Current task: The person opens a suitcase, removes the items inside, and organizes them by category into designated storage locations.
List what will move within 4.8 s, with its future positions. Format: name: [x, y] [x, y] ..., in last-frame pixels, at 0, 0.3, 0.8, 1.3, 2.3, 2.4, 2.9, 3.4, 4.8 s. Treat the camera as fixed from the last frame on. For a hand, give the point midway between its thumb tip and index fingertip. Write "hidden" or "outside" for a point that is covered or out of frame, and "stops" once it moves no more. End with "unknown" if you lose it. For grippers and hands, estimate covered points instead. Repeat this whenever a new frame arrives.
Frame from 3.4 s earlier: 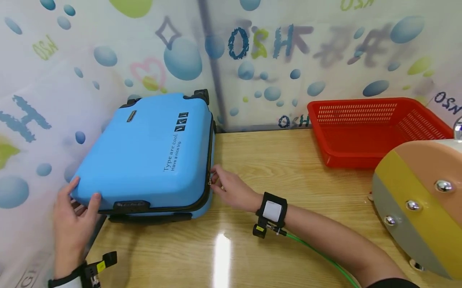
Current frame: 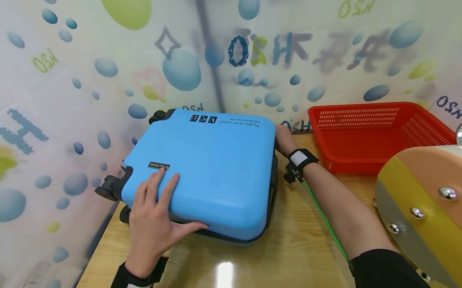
blue hard-shell suitcase: [202, 172] [202, 167] [205, 160] [210, 154] stops
left hand: [197, 200] [202, 192] [212, 182] [207, 174] [175, 174] [175, 175] [178, 179] [182, 182] [194, 183]

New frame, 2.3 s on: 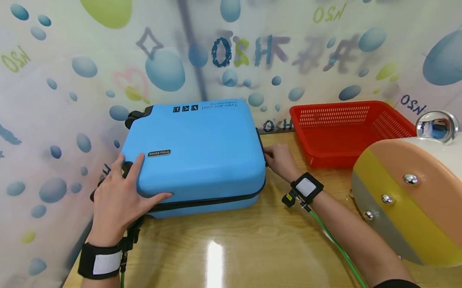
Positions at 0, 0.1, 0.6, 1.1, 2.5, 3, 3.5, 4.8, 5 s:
blue hard-shell suitcase: [194, 155] [194, 156] [195, 155] [194, 156] [197, 157] [197, 157] [198, 158] [172, 163] [172, 163]
left hand: [162, 174] [162, 176] [165, 179] [169, 182] [181, 182] [180, 183] [181, 185] [154, 193] [155, 193]
right hand: [266, 152] [266, 153] [267, 155] [270, 159] [279, 166] [282, 173] [281, 175] [250, 141] [250, 140]

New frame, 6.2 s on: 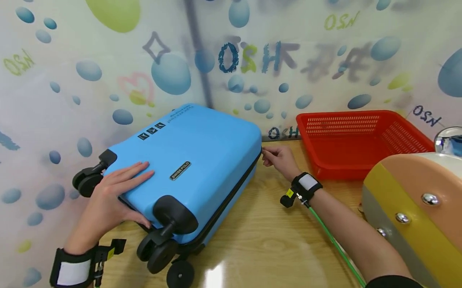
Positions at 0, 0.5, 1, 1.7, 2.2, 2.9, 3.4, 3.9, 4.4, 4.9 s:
blue hard-shell suitcase: [185, 169] [183, 167] [184, 167] [185, 170] [190, 174] [197, 174] [197, 171] [200, 171] [199, 171] [194, 171]
left hand: [159, 199] [159, 197] [165, 198] [165, 201] [181, 206] [209, 205] [206, 199] [215, 197] [230, 196] [223, 195]
right hand: [265, 150] [265, 144] [263, 141] [265, 148] [264, 149] [263, 151] [262, 151] [262, 156] [266, 167] [266, 179]

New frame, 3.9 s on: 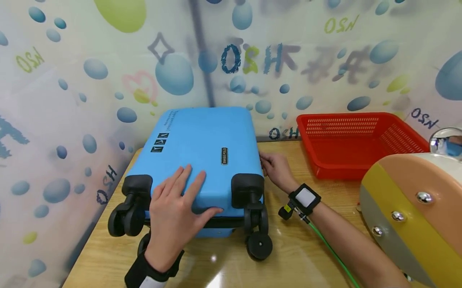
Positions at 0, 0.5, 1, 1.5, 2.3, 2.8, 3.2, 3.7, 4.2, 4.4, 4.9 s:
left hand: [217, 193] [231, 192] [225, 192] [229, 203] [258, 224] [262, 225] [262, 223] [263, 226] [260, 225] [260, 228] [227, 235]
right hand: [263, 155] [267, 166] [267, 177] [269, 184] [272, 193] [264, 214] [276, 203] [252, 136] [247, 133] stops

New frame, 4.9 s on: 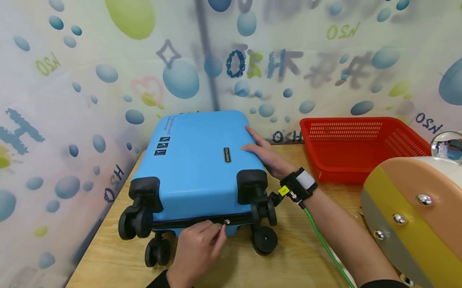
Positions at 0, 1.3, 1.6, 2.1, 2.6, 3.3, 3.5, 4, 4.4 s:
left hand: [229, 234] [147, 237] [139, 233] [134, 206] [139, 197] [144, 168] [160, 176] [173, 200] [214, 224]

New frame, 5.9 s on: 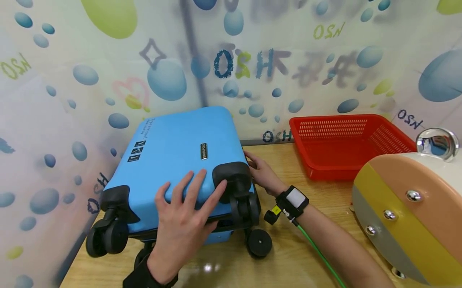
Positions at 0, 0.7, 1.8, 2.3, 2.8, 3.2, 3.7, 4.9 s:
blue hard-shell suitcase: [184, 170] [182, 170] [174, 172] [169, 171] [166, 174] [168, 174] [178, 176] [189, 181]
left hand: [228, 205] [214, 197] [116, 186] [78, 177] [57, 179] [36, 185] [48, 188] [76, 213]
right hand: [249, 158] [250, 161] [264, 162] [270, 162] [277, 162] [281, 162] [290, 161] [298, 159]

